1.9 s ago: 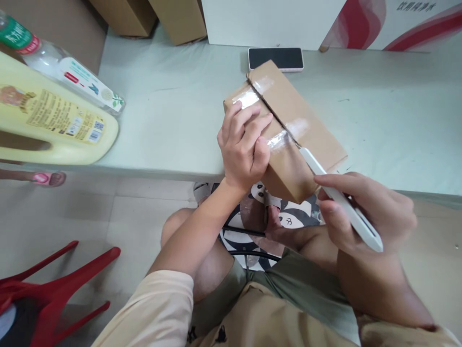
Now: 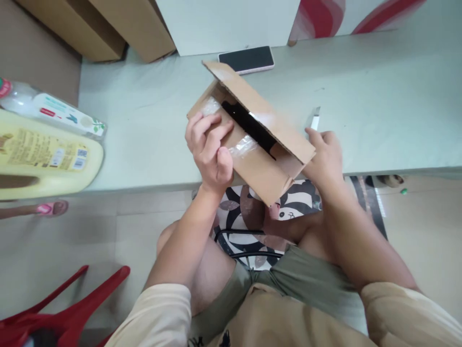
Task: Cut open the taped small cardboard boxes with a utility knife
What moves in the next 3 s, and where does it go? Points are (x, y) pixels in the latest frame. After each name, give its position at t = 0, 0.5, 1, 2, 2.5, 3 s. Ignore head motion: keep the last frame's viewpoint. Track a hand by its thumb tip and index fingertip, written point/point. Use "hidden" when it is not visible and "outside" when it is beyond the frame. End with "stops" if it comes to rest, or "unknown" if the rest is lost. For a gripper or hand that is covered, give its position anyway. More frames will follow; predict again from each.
small brown cardboard box: (253, 133) (223, 131) (251, 127) (262, 113) (265, 122) (256, 140)
left hand: (223, 155)/(231, 126) (192, 149)/(193, 127) unknown
right hand: (297, 148)/(303, 130) (288, 159)/(277, 151) (298, 158)/(279, 141) (296, 149)/(302, 128) (335, 132)/(313, 143) (358, 124)/(326, 141)

